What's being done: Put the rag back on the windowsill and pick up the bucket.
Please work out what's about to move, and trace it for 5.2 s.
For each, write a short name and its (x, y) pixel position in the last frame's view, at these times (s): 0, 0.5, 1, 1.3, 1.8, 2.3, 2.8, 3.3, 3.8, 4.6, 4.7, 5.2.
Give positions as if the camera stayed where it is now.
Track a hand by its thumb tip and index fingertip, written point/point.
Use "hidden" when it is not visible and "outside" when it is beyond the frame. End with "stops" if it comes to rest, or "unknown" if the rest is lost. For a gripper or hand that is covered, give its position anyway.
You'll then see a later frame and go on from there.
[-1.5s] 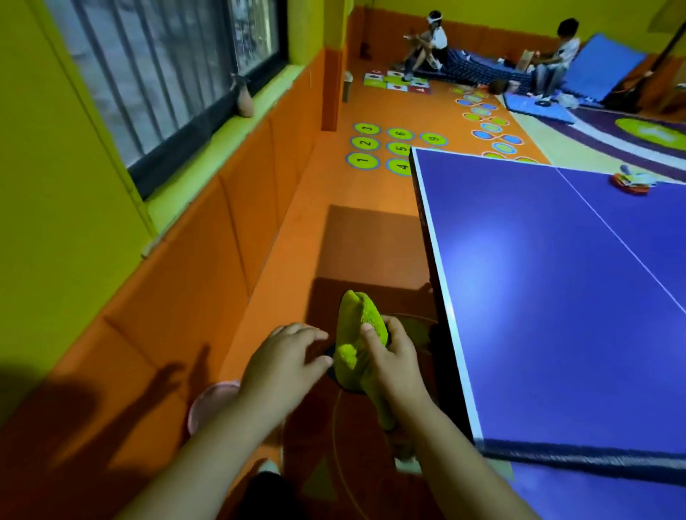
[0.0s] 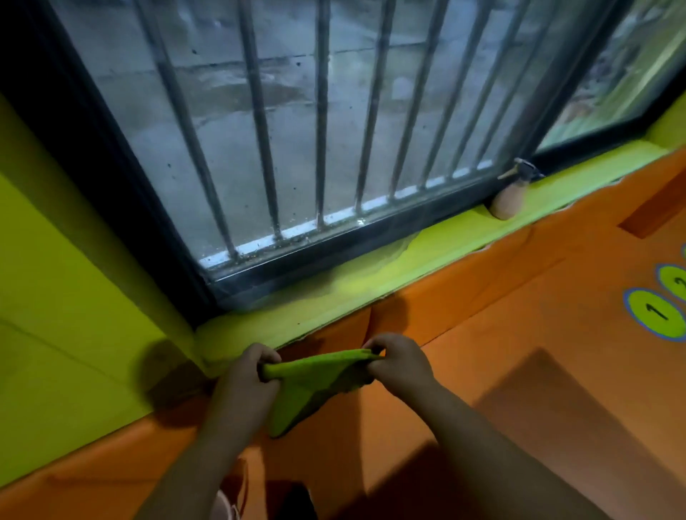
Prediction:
green rag: (313, 384) (274, 327) (293, 330) (270, 322) (270, 322) (270, 322) (270, 322) (270, 322) (270, 322) (270, 322) (270, 322) hidden
peach spray bottle: (510, 196) (510, 196) (510, 196) (510, 196) (510, 196) (507, 194) (426, 228) (354, 263) (333, 272) (328, 273) (328, 273) hidden
left hand: (273, 380)/(281, 365) (231, 324)/(225, 305) (275, 317)/(272, 324) (351, 252)/(345, 255) (471, 198)/(464, 204) (471, 205)/(462, 212) (419, 230)/(414, 233) (337, 279)/(336, 278) (303, 311)/(299, 308) (254, 514)/(242, 517) outside outside
right hand: (372, 369)/(361, 360) (296, 287)/(302, 278) (305, 313)/(297, 314) (383, 269)/(376, 270) (527, 185)/(522, 180) (528, 169)/(525, 170) (450, 209)/(442, 201) (368, 237)/(352, 233) (336, 246)/(321, 236) (254, 419)/(238, 434) (220, 467)/(209, 480) outside

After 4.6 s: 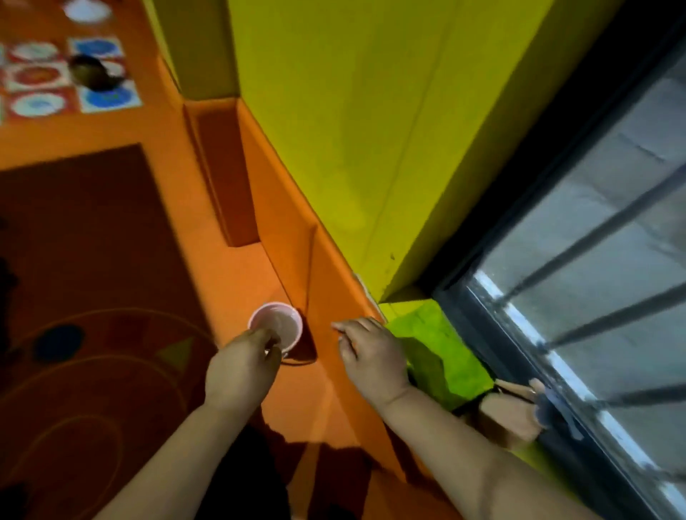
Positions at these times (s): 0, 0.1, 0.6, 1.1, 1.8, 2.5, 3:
pink bucket: (277, 326) (277, 326) (277, 326) (277, 326) (272, 327) (239, 267) (236, 249)
left hand: (277, 348)/(276, 340) (248, 324)/(247, 317) (200, 258)/(202, 256) (234, 286)/(234, 288) (253, 304)/(253, 310) (216, 255)/(220, 257) (212, 242)/(216, 242)
right hand: (343, 335)/(332, 325) (310, 316)/(303, 312) (264, 287)/(259, 285) (277, 313)/(275, 314) (282, 335)/(286, 334) (257, 269)/(258, 265) (252, 250)/(256, 249)

